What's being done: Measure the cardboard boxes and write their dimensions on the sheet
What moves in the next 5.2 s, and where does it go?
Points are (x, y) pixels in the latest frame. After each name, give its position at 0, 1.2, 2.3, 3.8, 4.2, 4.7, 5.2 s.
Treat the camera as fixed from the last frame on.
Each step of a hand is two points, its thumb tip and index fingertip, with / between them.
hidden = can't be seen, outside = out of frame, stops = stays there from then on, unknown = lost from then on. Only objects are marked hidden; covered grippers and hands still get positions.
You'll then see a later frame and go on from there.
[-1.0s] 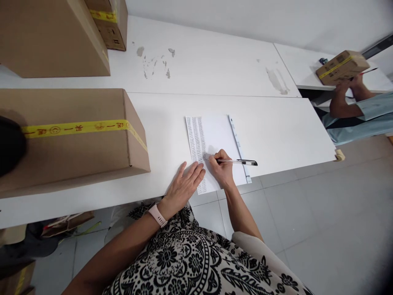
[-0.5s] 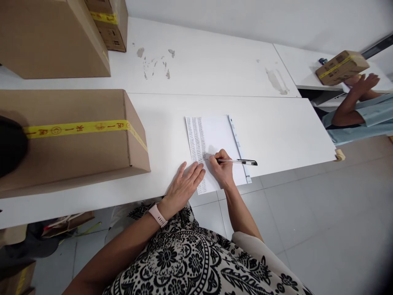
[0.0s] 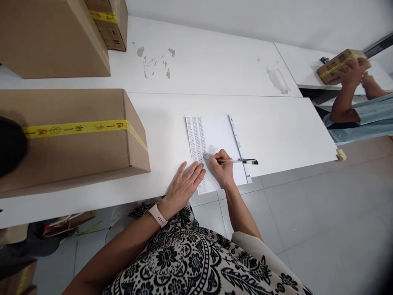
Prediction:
black and clear pen: (236, 161) (234, 164) (228, 161) (229, 160) stops
right hand: (210, 157)/(218, 162) (215, 152)/(214, 151) (203, 155)/(210, 160) (204, 157)/(211, 162) stops

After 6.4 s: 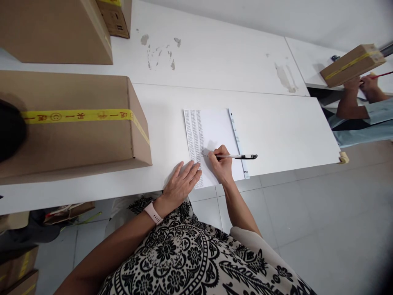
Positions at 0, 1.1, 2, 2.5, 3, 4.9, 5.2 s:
black and clear pen: (235, 157) (239, 158) (204, 153) stops
yellow and black tape measure: (9, 129) (9, 129) hidden hidden hidden hidden outside
right hand: (209, 152)/(216, 158) (214, 148)/(218, 154) (142, 196)/(141, 179) (143, 195)/(140, 184) (139, 173)/(140, 149) (163, 134)/(172, 145) (149, 141)/(161, 142)

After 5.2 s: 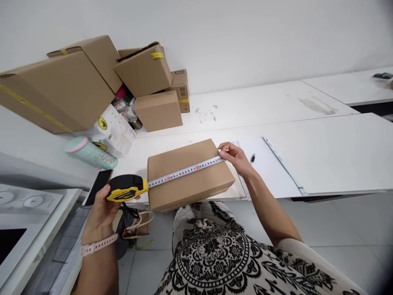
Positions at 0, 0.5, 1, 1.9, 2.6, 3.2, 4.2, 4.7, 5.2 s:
yellow and black tape measure: (126, 188) (120, 181) (121, 180) (121, 178) (201, 232) (244, 233) hidden hidden (201, 219)
oblong cardboard box with yellow tape: (189, 174) (189, 174) (189, 174) (189, 174) (189, 174) (189, 174) (189, 174) (187, 163) (182, 155)
left hand: (114, 183)/(121, 176) (108, 175)/(116, 174) (109, 173)/(120, 173) (106, 172)/(119, 171) (192, 264)/(207, 203) (267, 265)/(240, 213) unknown
right hand: (219, 152)/(223, 155) (213, 152)/(211, 156) (212, 152)/(213, 156) (216, 149)/(213, 153) (211, 113)/(208, 132) (191, 137)/(199, 144) (229, 162)/(225, 167) (218, 156)/(220, 140) (210, 123)/(206, 120)

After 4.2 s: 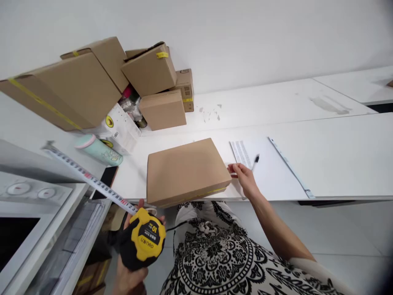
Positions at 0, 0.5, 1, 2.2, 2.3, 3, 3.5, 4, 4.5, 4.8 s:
black and clear pen: (254, 165) (254, 165) (254, 165) (254, 165) (254, 166) (254, 170) (289, 167) (276, 178) (285, 170) (281, 170)
yellow and black tape measure: hidden hidden (202, 216) (218, 219) (209, 215) (168, 147) (163, 146) stops
oblong cardboard box with yellow tape: (187, 172) (189, 160) (184, 151) stops
right hand: (231, 161)/(228, 167) (221, 154)/(223, 138) (214, 122)/(210, 119) (201, 116)/(203, 123) (214, 105)/(206, 116) (253, 161)/(254, 160) (276, 159)/(270, 166) (256, 167)/(260, 168) (258, 167)/(265, 172) (256, 169)/(264, 173)

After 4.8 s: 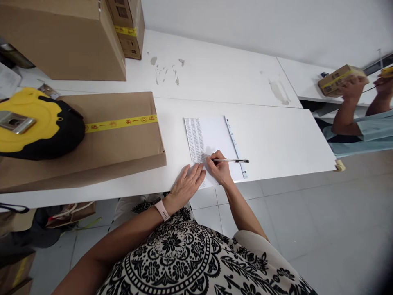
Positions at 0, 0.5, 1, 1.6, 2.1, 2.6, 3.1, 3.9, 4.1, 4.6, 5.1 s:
black and clear pen: (228, 160) (228, 160) (229, 159) (229, 159) (231, 159) (230, 160) (231, 159) (232, 159) (231, 159) (219, 166) (201, 167)
left hand: (197, 183)/(205, 171) (195, 183)/(205, 171) (195, 183)/(204, 171) (195, 182)/(204, 171) (195, 182)/(204, 171) (196, 182)/(204, 171) (196, 182)/(204, 171) (195, 182)/(204, 171) (194, 182)/(204, 171) (196, 188)/(206, 172) (82, 156)/(5, 102)
right hand: (206, 158)/(212, 161) (205, 158)/(211, 162) (206, 158)/(213, 162) (206, 158)/(214, 162) (208, 157)/(214, 161) (208, 157)/(213, 161) (209, 157)/(214, 161) (210, 157)/(215, 161) (209, 157)/(215, 161) (220, 152)/(217, 146) (157, 190)/(150, 183)

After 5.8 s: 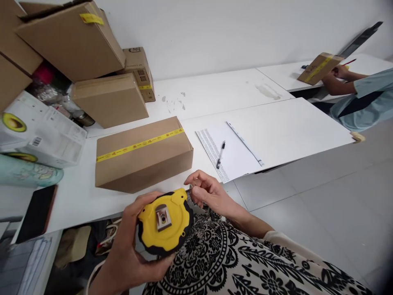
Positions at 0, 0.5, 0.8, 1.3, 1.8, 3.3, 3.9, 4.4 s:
yellow and black tape measure: (165, 223) (79, 196) (32, 181) (26, 185) (34, 184) (77, 192) (64, 214) (44, 224)
oblong cardboard box with yellow tape: (144, 154) (144, 154) (144, 154) (144, 154) (144, 154) (159, 162) (155, 163) (147, 167)
right hand: (191, 188)/(186, 186) (206, 127)/(208, 140) (184, 120)/(186, 129) (176, 121)/(183, 128) (174, 124)/(180, 126) (185, 135)/(187, 126) (188, 131)/(182, 126) (171, 158)/(168, 126)

